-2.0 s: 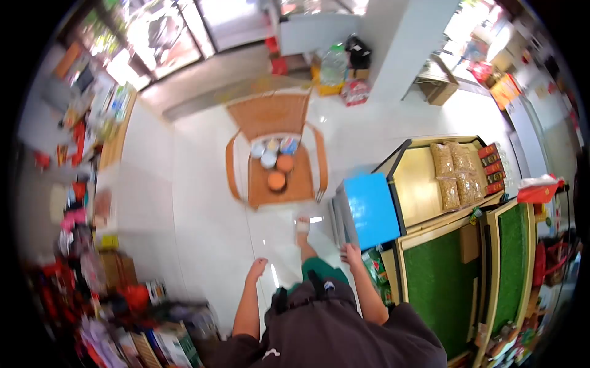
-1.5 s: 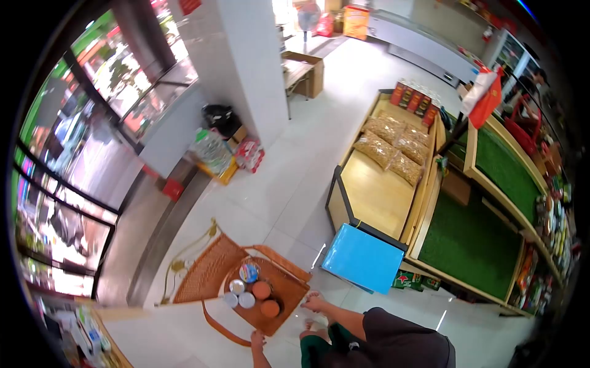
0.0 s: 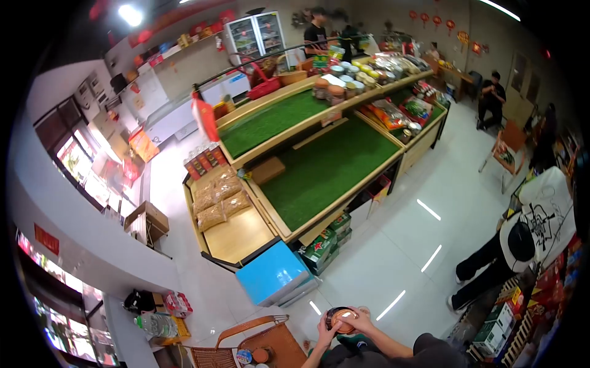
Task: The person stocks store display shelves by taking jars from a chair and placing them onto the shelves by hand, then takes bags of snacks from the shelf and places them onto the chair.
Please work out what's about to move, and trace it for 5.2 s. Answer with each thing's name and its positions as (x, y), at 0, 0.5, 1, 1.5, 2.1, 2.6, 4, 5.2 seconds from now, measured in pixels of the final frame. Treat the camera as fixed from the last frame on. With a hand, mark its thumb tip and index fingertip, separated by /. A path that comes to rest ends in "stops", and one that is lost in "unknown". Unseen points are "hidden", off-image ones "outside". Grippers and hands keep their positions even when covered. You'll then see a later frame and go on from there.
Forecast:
jar with orange lid: (342, 320) (401, 279) (404, 230) (369, 173) (333, 111) (318, 96) hidden hidden
jar with orange lid: (262, 355) (262, 355) (262, 355) (262, 355) (262, 355) (262, 355) (262, 355) (248, 352)
left hand: (340, 323)/(326, 313) (397, 280)/(388, 270) (401, 230)/(390, 230) (367, 176)/(359, 180) (331, 110)/(322, 112) (313, 96)/(308, 98) (363, 334)/(367, 333) (270, 351)/(278, 353)
right hand: (339, 318)/(346, 308) (404, 283)/(407, 277) (410, 234)/(410, 235) (375, 178)/(379, 177) (337, 113)/(337, 113) (323, 92)/(326, 92) (302, 281)/(302, 283) (264, 347)/(261, 340)

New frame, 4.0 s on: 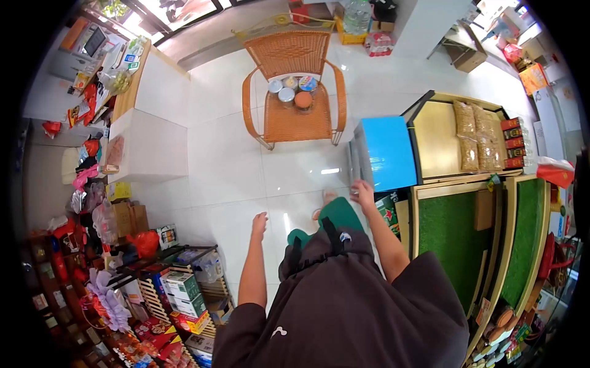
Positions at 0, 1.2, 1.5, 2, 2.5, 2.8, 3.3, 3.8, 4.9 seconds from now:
jar with orange lid: (303, 101) (299, 95) (293, 107) (308, 164) (336, 271) (357, 315) (405, 326) (479, 307) (518, 303)
left hand: (266, 210)/(266, 213) (295, 114)/(290, 120) (293, 119)/(286, 109) (308, 159)/(314, 152) (342, 266)/(346, 250) (359, 310)/(372, 293) (403, 322)/(409, 304) (478, 302)/(481, 287) (522, 303)/(526, 291)
right hand: (357, 182)/(355, 180) (301, 109)/(310, 109) (297, 122)/(303, 132) (305, 172)/(316, 185) (331, 272)/(336, 269) (351, 317)/(353, 311) (399, 330)/(397, 326) (474, 316)/(473, 315) (444, 337)/(446, 328)

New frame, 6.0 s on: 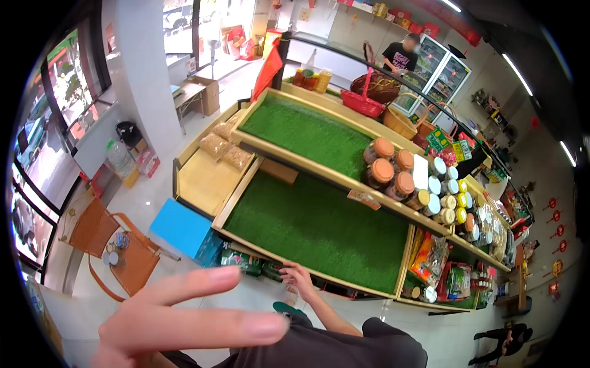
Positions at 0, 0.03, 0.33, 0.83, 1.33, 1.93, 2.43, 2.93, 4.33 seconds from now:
jar with colorful blue lid: (121, 239) (121, 239) (121, 239) (121, 239) (121, 239) (121, 239) (120, 242) (130, 258) (226, 336)
left hand: (297, 307)/(311, 288) (280, 319)/(291, 301) outside/(173, 359) (86, 310)/(75, 290) (135, 291)/(133, 286) (123, 291)/(126, 293) (127, 260)/(131, 260) (128, 274)/(133, 275) (225, 329)/(233, 323)
right hand: (289, 269)/(285, 264) (284, 272)/(280, 266) (234, 287)/(231, 281) (170, 278)/(169, 276) (154, 261)/(157, 264) (135, 247)/(141, 251) (115, 242)/(120, 233) (124, 256)/(135, 251) (224, 343)/(236, 343)

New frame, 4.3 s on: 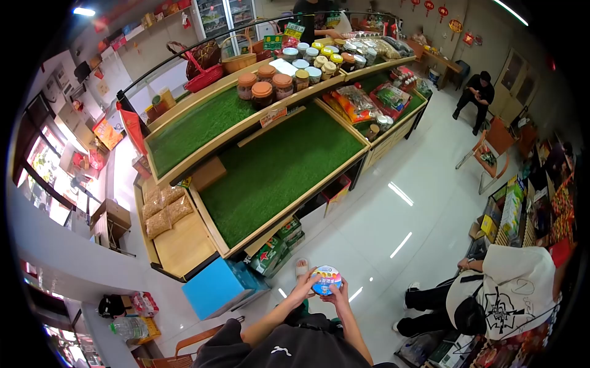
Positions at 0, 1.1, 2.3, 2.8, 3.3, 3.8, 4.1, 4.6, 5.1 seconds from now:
jar with colorful blue lid: (325, 281) (242, 110) (242, 104) stops
left hand: (317, 276)/(316, 270) (239, 107)/(232, 111) (255, 140)/(244, 138) (353, 332)/(356, 332) (365, 330)/(365, 329) outside outside outside outside
right hand: (330, 284)/(337, 278) (259, 109)/(260, 99) (316, 179)/(312, 181) (291, 239)/(292, 247) (276, 271)/(280, 270) (228, 313)/(234, 312) (228, 325)/(233, 323) outside/(221, 362) outside

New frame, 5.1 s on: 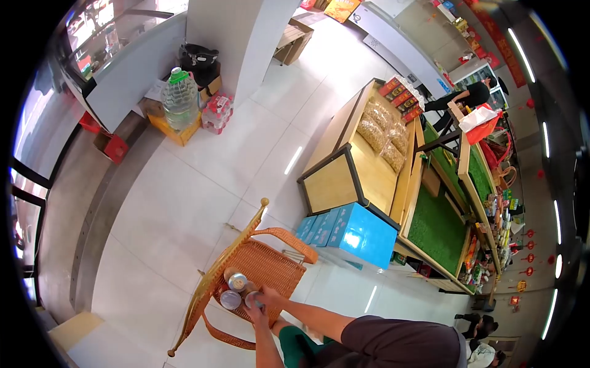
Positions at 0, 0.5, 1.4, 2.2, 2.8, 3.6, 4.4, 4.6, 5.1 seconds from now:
jar with white lid: (254, 300) (307, 320) (444, 321) (468, 274) (498, 246) (507, 200) (500, 200) stops
left hand: (250, 296)/(244, 298) (306, 310)/(292, 311) (445, 316)/(439, 310) (468, 272)/(465, 267) (496, 248)/(493, 237) (507, 194)/(500, 189) (498, 196)/(492, 190) (495, 208)/(491, 202) (394, 316)/(387, 318)
right hand: (252, 297)/(260, 290) (309, 322)/(310, 313) (445, 324)/(434, 315) (467, 279)/(459, 275) (492, 249)/(489, 239) (505, 230)/(503, 222) (487, 247)/(482, 243) (483, 251)/(478, 247) (446, 280)/(437, 279)

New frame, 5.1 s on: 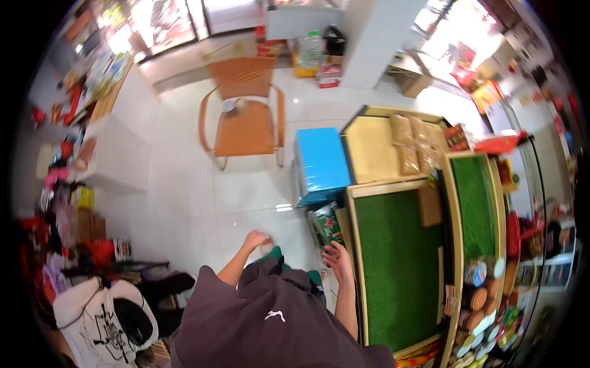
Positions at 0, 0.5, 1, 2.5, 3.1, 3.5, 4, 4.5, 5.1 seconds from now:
jar with silver lid and red label: (229, 108) (229, 108) (229, 108) (236, 149) (234, 269) (269, 307) (370, 323) (427, 301) (479, 297)
left hand: (264, 231)/(260, 233) (214, 223)/(216, 226) (222, 143)/(219, 144) (224, 154)/(245, 149) (219, 266)/(250, 282) (270, 304)/(288, 309) (365, 322)/(379, 311) (423, 302)/(424, 291) (475, 288)/(474, 283)
right hand: (339, 244)/(334, 242) (293, 210)/(295, 212) (284, 161)/(286, 165) (241, 160)/(252, 175) (232, 273)/(246, 278) (261, 317)/(276, 310) (368, 335)/(369, 320) (428, 311)/(427, 300) (465, 318)/(476, 310)

